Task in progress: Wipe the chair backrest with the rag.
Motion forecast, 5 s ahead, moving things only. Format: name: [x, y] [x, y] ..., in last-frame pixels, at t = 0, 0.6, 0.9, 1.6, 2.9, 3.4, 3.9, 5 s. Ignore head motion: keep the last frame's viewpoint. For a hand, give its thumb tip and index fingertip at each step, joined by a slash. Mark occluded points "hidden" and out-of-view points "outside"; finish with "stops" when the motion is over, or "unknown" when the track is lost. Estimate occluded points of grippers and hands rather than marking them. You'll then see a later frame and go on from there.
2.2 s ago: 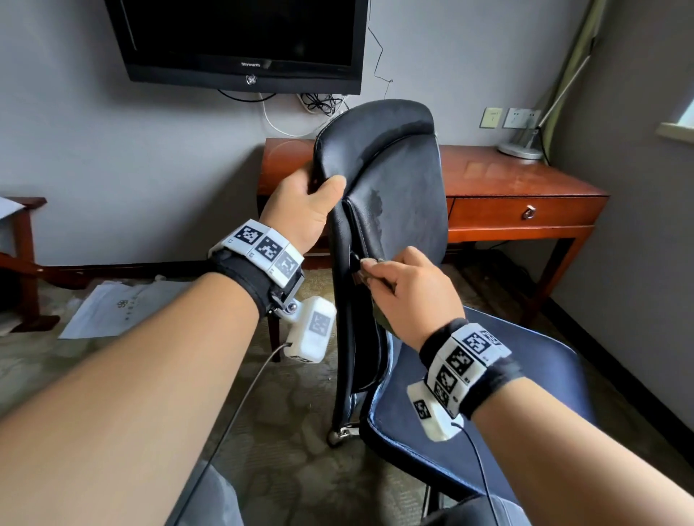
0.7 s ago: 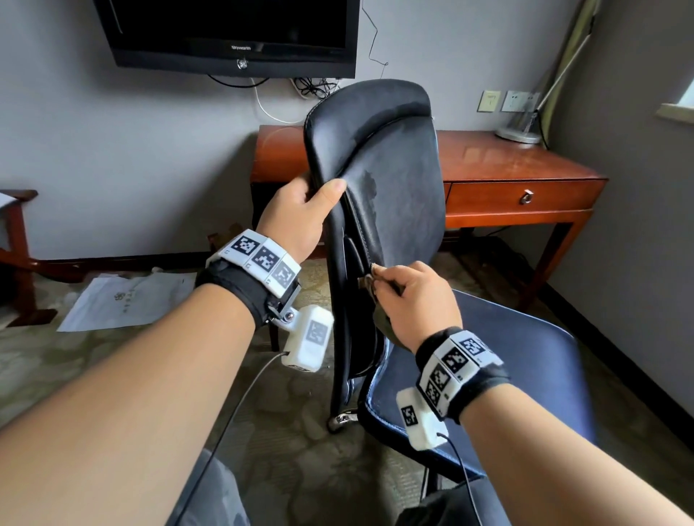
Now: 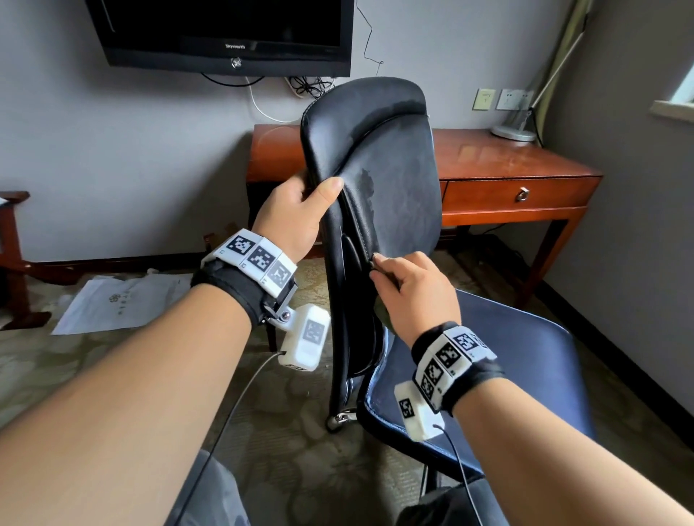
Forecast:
olive-brown rag: [381, 308] [376, 307] [392, 337] [405, 350] [378, 355] [396, 371] [388, 373] [397, 378]
black leather swivel chair: [403, 252] [402, 253] [407, 270] [410, 280] [409, 285] [412, 286] [417, 285] [416, 291]
left hand: [342, 174]/[337, 178] [340, 178]/[341, 179] [342, 178]/[342, 179] [340, 232]/[335, 221] [338, 232]/[338, 231] [333, 230]/[337, 227] [338, 231]/[332, 230] [337, 281]/[329, 290]
right hand: [374, 271]/[374, 255] [367, 267]/[364, 253] [383, 299]/[378, 288] [398, 311]/[395, 305] [381, 316]/[380, 309] [398, 328]/[397, 320] [394, 337]/[392, 333] [397, 338]/[394, 342]

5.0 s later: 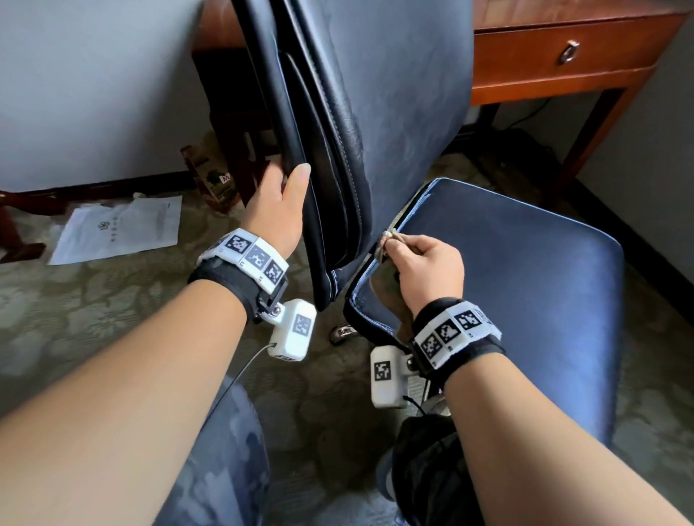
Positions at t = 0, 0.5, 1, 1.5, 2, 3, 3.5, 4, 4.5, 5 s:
olive-brown rag: [388, 286] [355, 297] [352, 286] [351, 281] [363, 269] [352, 282] [341, 291] [346, 288] [331, 296] [334, 304]
black leather swivel chair: [412, 174] [401, 181] [395, 195] [396, 193] [401, 191] [393, 191] [384, 195] [385, 197] [382, 199] [371, 198]
left hand: [302, 164]/[298, 182] [308, 211]/[304, 230] [306, 205]/[313, 221] [305, 200]/[312, 202] [305, 199]/[310, 200] [304, 198]/[312, 201] [308, 198]/[318, 203] [311, 200]/[320, 215] [310, 210]/[302, 230] [315, 208]/[323, 215]
right hand: [389, 238]/[385, 244] [355, 254]/[353, 260] [353, 244]/[350, 249] [355, 237]/[352, 241] [369, 227]/[365, 228] [360, 237]/[357, 235] [343, 251]/[339, 255] [356, 243]/[354, 243] [342, 256]/[339, 258] [332, 267]/[331, 270]

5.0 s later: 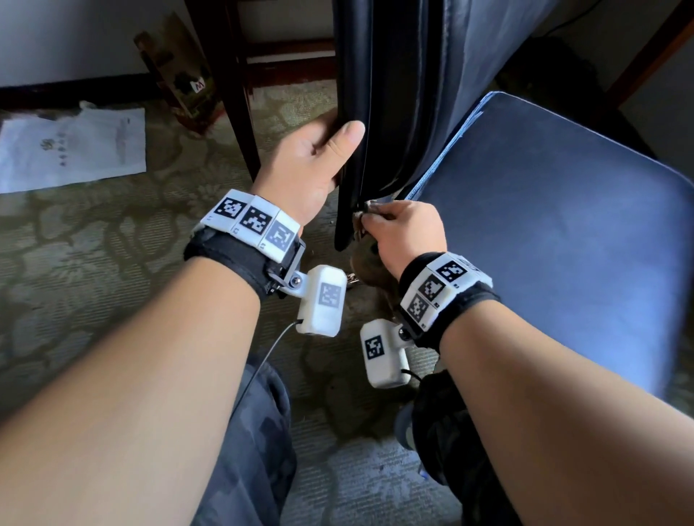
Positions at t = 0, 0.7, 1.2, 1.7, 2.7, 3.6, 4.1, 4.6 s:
olive-brown rag: [369, 258] [356, 252] [387, 260] [364, 216] [367, 258] [353, 240] [346, 276] [338, 277]
black leather swivel chair: [462, 104] [460, 106] [462, 108] [456, 109] [456, 115] [458, 119] [452, 125] [446, 136]
left hand: [369, 118]/[375, 130] [365, 138]/[359, 173] [361, 132]/[366, 143] [366, 129]/[366, 151] [358, 138]/[362, 132] [351, 143]/[352, 155] [346, 151]/[347, 150] [353, 157]/[348, 156]
right hand: [368, 210]/[364, 213] [369, 203]/[364, 212] [395, 214]/[391, 212] [374, 209]/[369, 209] [374, 213]/[371, 217] [357, 241]/[364, 216] [358, 255]/[360, 240] [358, 252]/[355, 258]

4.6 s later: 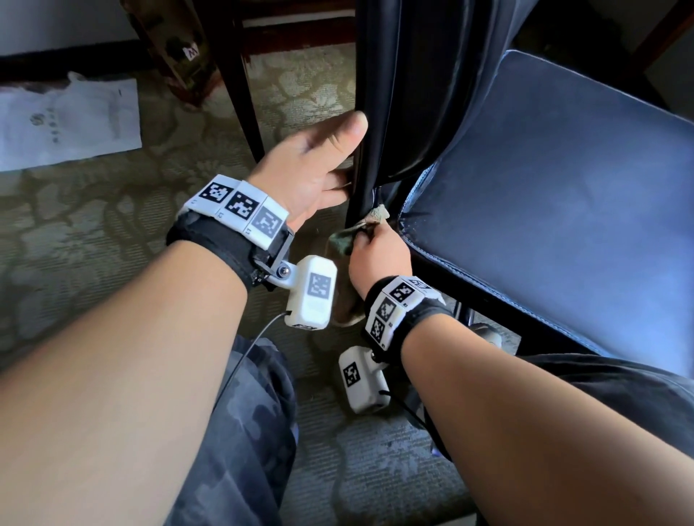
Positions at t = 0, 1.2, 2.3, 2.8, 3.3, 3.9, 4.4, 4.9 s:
olive-brown rag: [346, 255] [352, 258] [348, 259] [356, 274] [358, 238] [367, 275] [359, 253] [357, 263]
left hand: [365, 118]/[359, 120] [356, 122]/[363, 121] [362, 123]/[371, 124] [357, 121]/[366, 120] [357, 123]/[365, 124] [361, 116]/[353, 125] [371, 113]/[358, 129] [376, 120]/[350, 139]
right hand: [368, 228]/[364, 235] [378, 223]/[378, 206] [366, 238]/[376, 205] [385, 243]/[384, 225] [384, 204]/[393, 182] [377, 240]/[367, 230] [373, 220]/[380, 211] [373, 224]/[377, 216]

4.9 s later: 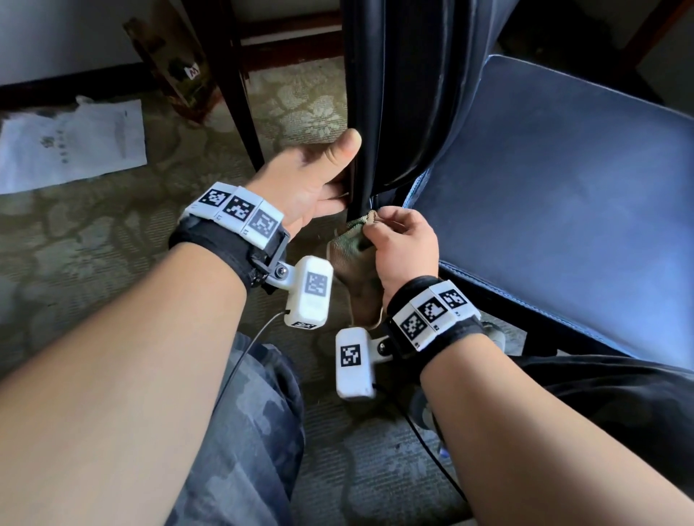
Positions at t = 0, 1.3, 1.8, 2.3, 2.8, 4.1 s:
olive-brown rag: [355, 264] outside hidden outside outside outside
black leather swivel chair: [460, 92] hidden outside outside hidden hidden

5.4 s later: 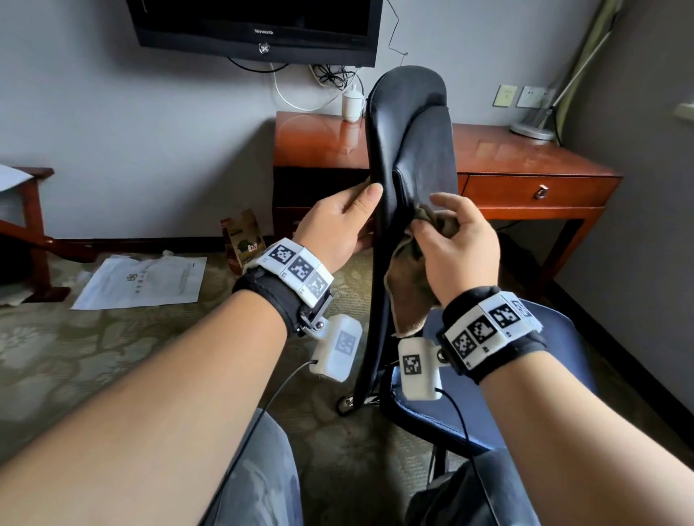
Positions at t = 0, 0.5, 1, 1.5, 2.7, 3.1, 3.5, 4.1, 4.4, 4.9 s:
olive-brown rag: [408, 275] [406, 285] [405, 291] [408, 315] [413, 351] [411, 321] [414, 346] [411, 308] [397, 294] [391, 293]
black leather swivel chair: [427, 262] [432, 268] [433, 270] [434, 272] [436, 276] [439, 273] [439, 274] [439, 273] [436, 268] [432, 266]
left hand: [378, 187]/[381, 183] [391, 217]/[383, 198] [394, 220]/[386, 199] [384, 224]/[383, 202] [392, 240]/[392, 221] [384, 253]/[390, 237] [391, 250]/[396, 238] [381, 217]/[381, 232] [371, 196]/[372, 223] [380, 206]/[376, 216]
right hand: [419, 220]/[428, 204] [402, 233]/[406, 230] [408, 231]/[424, 241] [414, 255]/[428, 263] [418, 301]/[431, 311] [416, 267]/[442, 251] [420, 295]/[443, 270] [413, 250]/[421, 247] [399, 235]/[396, 230] [397, 244]/[410, 211]

